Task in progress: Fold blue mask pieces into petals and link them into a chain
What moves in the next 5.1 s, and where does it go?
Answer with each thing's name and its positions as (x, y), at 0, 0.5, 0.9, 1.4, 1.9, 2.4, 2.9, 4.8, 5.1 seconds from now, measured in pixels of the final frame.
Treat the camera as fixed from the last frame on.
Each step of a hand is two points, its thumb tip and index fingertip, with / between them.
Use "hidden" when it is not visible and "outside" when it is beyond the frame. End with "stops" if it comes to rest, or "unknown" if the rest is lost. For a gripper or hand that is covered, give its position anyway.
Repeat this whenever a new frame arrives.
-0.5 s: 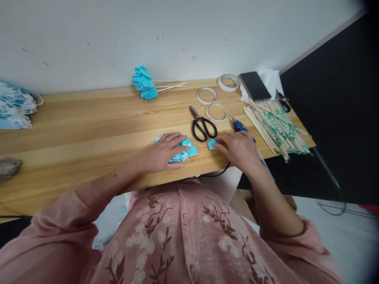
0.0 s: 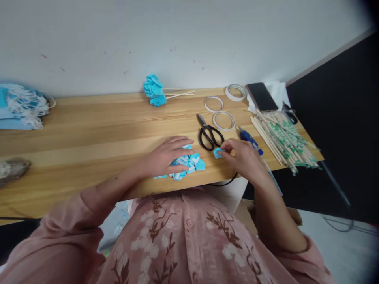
folded blue mask petal: (218, 153) (168, 117) (154, 116) (161, 121) (160, 120) (161, 122) (163, 122) (166, 123) (166, 124)
blue mask flower on a wooden stick: (153, 86) (153, 86) (153, 86) (153, 86) (153, 86) (153, 86) (153, 86) (150, 81) (138, 93)
left hand: (187, 168)/(195, 154) (165, 128)/(168, 120) (159, 121)/(160, 117) (162, 124)/(159, 121) (164, 124)/(162, 129) (164, 127)/(160, 131) (166, 127)/(163, 130) (175, 90)/(172, 87) (166, 72)/(168, 75)
right hand: (219, 150)/(220, 148) (171, 118)/(162, 107) (160, 118)/(152, 107) (166, 114)/(164, 119) (163, 118)/(166, 121) (161, 120)/(167, 125) (161, 120)/(167, 123) (165, 112)/(174, 124) (165, 113)/(174, 124)

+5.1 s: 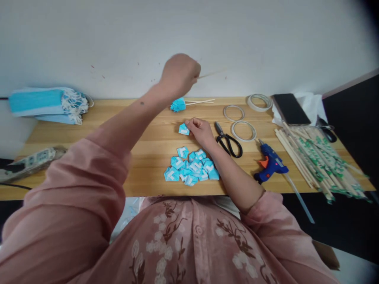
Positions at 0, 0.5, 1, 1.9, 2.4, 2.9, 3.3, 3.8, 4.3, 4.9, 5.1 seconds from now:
folded blue mask petal: (184, 129) (184, 130) (183, 131) (183, 131) (183, 130) (184, 130) (183, 130) (184, 130) (177, 133) (171, 134) (171, 133)
blue mask flower on a wooden stick: (161, 99) (142, 117) (143, 105) (145, 107) (145, 113) (149, 110) stops
left hand: (190, 81)/(191, 84) (139, 96)/(139, 97) (137, 95)/(135, 98) (135, 107)/(136, 111) (137, 113)/(136, 114) (138, 110)/(143, 108) (128, 104)/(132, 95) (144, 108)/(147, 113) (169, 130)/(164, 141) (173, 137)/(168, 141) (172, 136)/(166, 141)
right hand: (184, 119)/(191, 130) (184, 121)/(191, 131) (183, 122)/(192, 131) (184, 123)/(191, 132) (184, 122)/(193, 131) (185, 121)/(194, 131) (185, 121)/(193, 131) (184, 120)/(193, 132) (176, 123)/(186, 133) (169, 125)/(181, 135) (172, 127)/(178, 137)

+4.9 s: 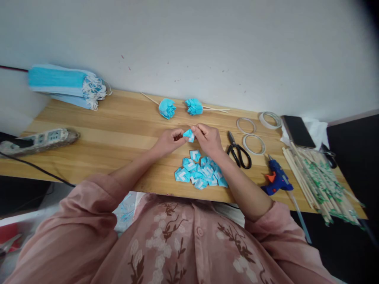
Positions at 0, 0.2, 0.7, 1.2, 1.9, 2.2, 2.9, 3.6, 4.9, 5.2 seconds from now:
left hand: (191, 139)/(183, 142) (189, 138)/(181, 141) (191, 139)/(183, 143) (188, 138)/(188, 139) (176, 130)/(180, 127) (173, 127)/(177, 124) (177, 129)/(181, 126) (187, 135)/(178, 140) (187, 135)/(182, 138) (187, 134)/(182, 138)
right hand: (191, 126)/(197, 138) (194, 128)/(193, 139) (190, 133)/(191, 136) (196, 128)/(196, 135) (197, 125)/(200, 134) (196, 125)/(199, 132) (197, 126)/(202, 136) (197, 128)/(195, 136) (193, 132)/(192, 136) (190, 135)/(190, 137)

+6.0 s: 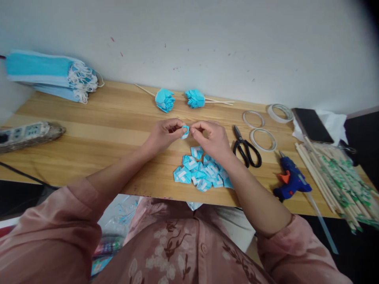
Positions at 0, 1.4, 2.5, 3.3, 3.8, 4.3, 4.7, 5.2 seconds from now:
right hand: (191, 129)/(190, 135) (191, 130)/(190, 136) (191, 132)/(187, 120) (195, 126)/(193, 127) (190, 130)/(190, 134) stops

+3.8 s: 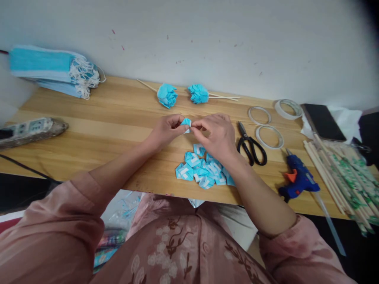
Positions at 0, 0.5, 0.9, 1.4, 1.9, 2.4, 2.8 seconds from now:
right hand: (193, 127)/(192, 131) (194, 126)/(192, 132) (195, 126)/(191, 132) (194, 126)/(193, 132) (196, 126)/(194, 133) (202, 121)/(195, 125) (194, 129)/(189, 116)

